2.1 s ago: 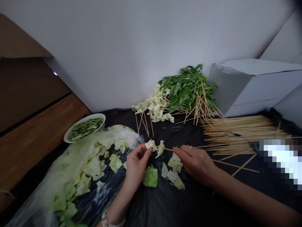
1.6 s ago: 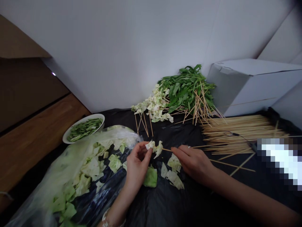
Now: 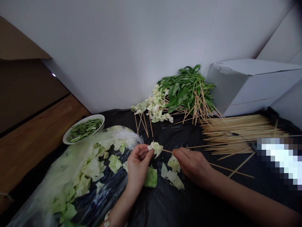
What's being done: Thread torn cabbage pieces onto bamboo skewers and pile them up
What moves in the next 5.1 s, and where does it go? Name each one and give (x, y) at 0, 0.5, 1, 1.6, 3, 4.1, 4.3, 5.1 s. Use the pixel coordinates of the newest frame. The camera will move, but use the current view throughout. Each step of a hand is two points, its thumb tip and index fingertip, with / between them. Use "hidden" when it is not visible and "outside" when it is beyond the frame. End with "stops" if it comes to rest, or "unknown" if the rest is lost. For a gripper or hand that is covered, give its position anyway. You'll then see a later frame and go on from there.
bamboo skewer with pale cabbage: (202, 162) (201, 163) (199, 164) (199, 163) (200, 152) stops
whitish cabbage piece: (154, 148) (155, 149) (156, 149) (157, 149) (166, 138) (162, 147) stops
pale green cabbage piece: (174, 163) (174, 163) (174, 163) (174, 163) (174, 163) (149, 145) stops
left hand: (155, 150)/(149, 149) (156, 152)/(151, 150) (156, 153)/(152, 150) (157, 153)/(152, 151) (170, 169)/(170, 168) (149, 148)/(144, 142) (149, 149)/(143, 145) (147, 146)/(145, 143)
right hand: (180, 156)/(172, 156) (182, 159)/(172, 156) (180, 159)/(172, 157) (181, 159)/(171, 157) (181, 146)/(177, 144) (181, 151)/(174, 148) stops

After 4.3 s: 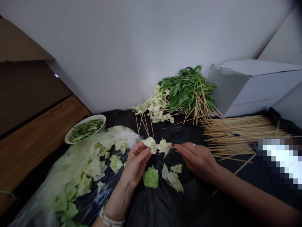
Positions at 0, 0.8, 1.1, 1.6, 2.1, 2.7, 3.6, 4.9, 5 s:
bamboo skewer with pale cabbage: (201, 153) (201, 153) (201, 153) (201, 154) (202, 157) (202, 160) (202, 152) (197, 155) (197, 156)
whitish cabbage piece: (162, 147) (162, 148) (162, 148) (162, 148) (162, 149) (164, 152) (168, 141) (163, 149) (162, 150)
pale green cabbage piece: (150, 145) (150, 144) (150, 144) (151, 145) (153, 144) (159, 148) (163, 138) (157, 147) (157, 147)
long pale cabbage piece: (175, 182) (175, 182) (175, 182) (175, 182) (175, 182) (175, 182) (174, 181) (150, 143) (150, 143)
left hand: (150, 149)/(144, 145) (148, 146)/(146, 143) (148, 147)/(146, 144) (152, 149)/(148, 145) (154, 151)/(149, 147) (156, 153)/(155, 150) (179, 188)/(177, 180) (152, 149)/(149, 142) (153, 149)/(149, 142)
right hand: (182, 151)/(175, 148) (182, 153)/(174, 149) (182, 152)/(174, 149) (181, 153)/(174, 150) (180, 155)/(173, 152) (180, 156)/(173, 154) (184, 147)/(177, 144) (179, 153)/(173, 151) (179, 154)/(173, 152)

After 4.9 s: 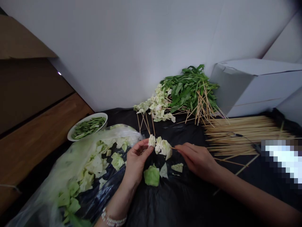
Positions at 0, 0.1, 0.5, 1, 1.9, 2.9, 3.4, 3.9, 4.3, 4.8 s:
bamboo skewer with pale cabbage: (199, 154) (199, 155) (198, 154) (199, 155) (199, 157) (187, 135) (169, 130) (156, 125) (147, 122) (145, 122)
long pale cabbage piece: (152, 141) (152, 141) (153, 142) (156, 144) (158, 146) (148, 137) hidden hidden hidden hidden
left hand: (154, 147)/(150, 141) (154, 148)/(151, 141) (154, 148)/(151, 141) (154, 149)/(154, 143) (157, 150)/(157, 143) (145, 144)/(141, 137) (177, 174)/(182, 175) (174, 172)/(178, 172) (172, 169)/(175, 170) (170, 168)/(174, 169)
right hand: (181, 152)/(174, 150) (181, 153)/(174, 151) (180, 153)/(174, 151) (180, 153)/(174, 150) (181, 154)/(174, 153) (193, 138)/(187, 136) unknown

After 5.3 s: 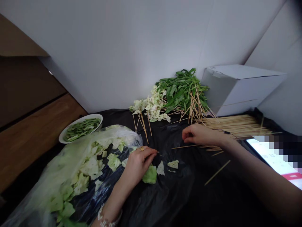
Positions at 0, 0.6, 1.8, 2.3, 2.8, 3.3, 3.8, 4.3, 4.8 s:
bamboo skewer: (196, 145) (190, 142) (196, 154) (197, 150) (197, 147) (198, 150) (198, 153) (199, 157) (198, 156)
white cabbage piece: hidden hidden (166, 162) (165, 151) (153, 144) (152, 142) (153, 142) (153, 140) (150, 140)
light green cabbage piece: hidden hidden (159, 157) (155, 149) stops
left hand: (155, 154)/(158, 154) (150, 175)/(152, 166) (158, 151)/(153, 151) (161, 154)/(160, 149) (154, 147)/(151, 146) (154, 147)/(149, 147) (152, 149)/(150, 147) (152, 148)/(148, 144) (150, 148)/(147, 147)
right hand: (187, 141)/(186, 142) (180, 143)/(180, 147) (169, 155)/(175, 161) (172, 148)/(175, 155) (171, 144)/(171, 147) (171, 147)/(168, 149) (172, 149)/(169, 151) (169, 150)/(168, 154) (170, 150)/(171, 155)

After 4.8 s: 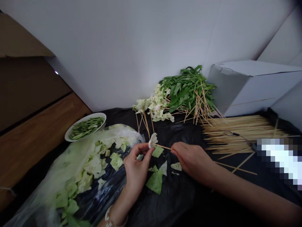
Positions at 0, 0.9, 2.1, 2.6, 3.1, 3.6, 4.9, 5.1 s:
bamboo skewer: (203, 159) (200, 162) (198, 150) (198, 150) (200, 153) (203, 153) (201, 153) (199, 153)
white cabbage piece: (153, 141) (161, 146) (173, 140) (172, 140) (172, 144) (173, 144) (172, 143) (170, 144)
light green cabbage piece: (158, 151) (158, 151) (156, 141) (150, 143) (146, 141) (145, 142) (145, 141) (148, 141)
left hand: (152, 149)/(149, 147) (161, 156)/(161, 154) (152, 146)/(151, 144) (146, 143)/(147, 142) (145, 142)/(142, 142) (146, 142)/(142, 142) (143, 142)/(142, 140) (147, 143)/(145, 142)
right hand: (173, 151)/(174, 156) (173, 156)/(170, 158) (176, 145)/(173, 147) (176, 145)/(173, 147) (175, 149)/(172, 151) stops

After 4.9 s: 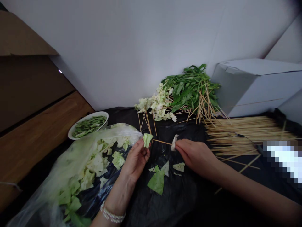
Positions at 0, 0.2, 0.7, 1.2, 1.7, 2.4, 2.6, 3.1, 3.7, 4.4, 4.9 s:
bamboo skewer: (204, 154) (202, 154) (202, 155) (202, 155) (202, 155) (204, 158) (205, 160) (204, 162) (204, 153) stops
white cabbage piece: (174, 143) (173, 144) (173, 144) (173, 145) (173, 145) (173, 146) (173, 147) (172, 148) (176, 139) stops
light green cabbage piece: (147, 140) (150, 141) (152, 140) (150, 140) (153, 142) (154, 141) (154, 141) (160, 144) (171, 141) stops
left hand: (145, 141)/(144, 140) (149, 143)/(147, 141) (155, 146)/(151, 142) (153, 145)/(149, 142) (152, 143)/(152, 141) (153, 145)/(150, 144) (154, 146)/(151, 145) (162, 151)/(159, 149) (166, 165)/(163, 165) (179, 169)/(179, 167) (179, 171)/(182, 160)
right hand: (177, 148)/(175, 150) (176, 150)/(174, 152) (177, 149)/(174, 152) (176, 150)/(174, 152) (176, 150)/(173, 152) (177, 151)/(174, 154) (177, 152)/(175, 155) (175, 153)/(173, 157) (179, 143)/(178, 147) stops

